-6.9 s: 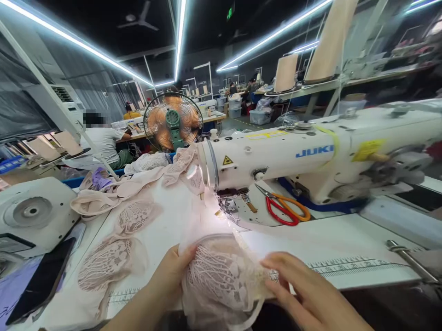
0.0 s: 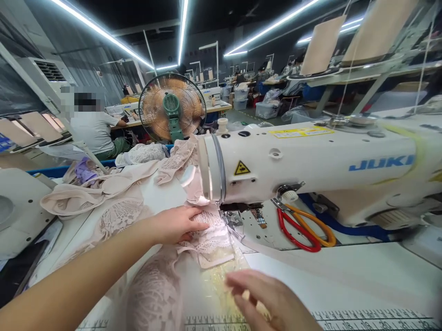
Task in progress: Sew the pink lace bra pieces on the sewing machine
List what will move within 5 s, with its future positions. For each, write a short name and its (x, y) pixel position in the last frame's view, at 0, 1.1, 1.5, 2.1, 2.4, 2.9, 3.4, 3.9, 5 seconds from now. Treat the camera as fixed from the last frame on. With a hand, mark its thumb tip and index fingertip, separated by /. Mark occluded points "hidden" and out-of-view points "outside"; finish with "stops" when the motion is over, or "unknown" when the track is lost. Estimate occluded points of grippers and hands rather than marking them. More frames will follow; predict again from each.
pink lace bra: (185, 253) (177, 263) (174, 249) (172, 241) (179, 245) (176, 256) (198, 258) (203, 262) (205, 247)
left hand: (190, 241)/(209, 230) (217, 246)/(225, 246) (214, 230)/(220, 230) (209, 213)/(214, 216) (186, 254)/(193, 260) (203, 253)/(201, 253) (205, 227)/(204, 230) (200, 255)/(213, 236) (203, 232)/(214, 218)

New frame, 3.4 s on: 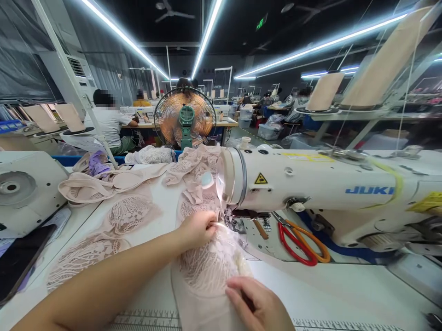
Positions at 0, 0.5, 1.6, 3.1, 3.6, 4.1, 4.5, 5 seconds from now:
pink lace bra: (205, 257) (209, 262) (210, 249) (212, 227) (213, 223) (214, 224) (213, 223) (210, 224)
left hand: (213, 230)/(213, 232) (206, 255)/(219, 240) (210, 234)/(220, 223) (202, 236)/(206, 208) (200, 219)/(205, 201) (241, 291)/(241, 276) (235, 314)/(241, 285) (221, 267)/(228, 262)

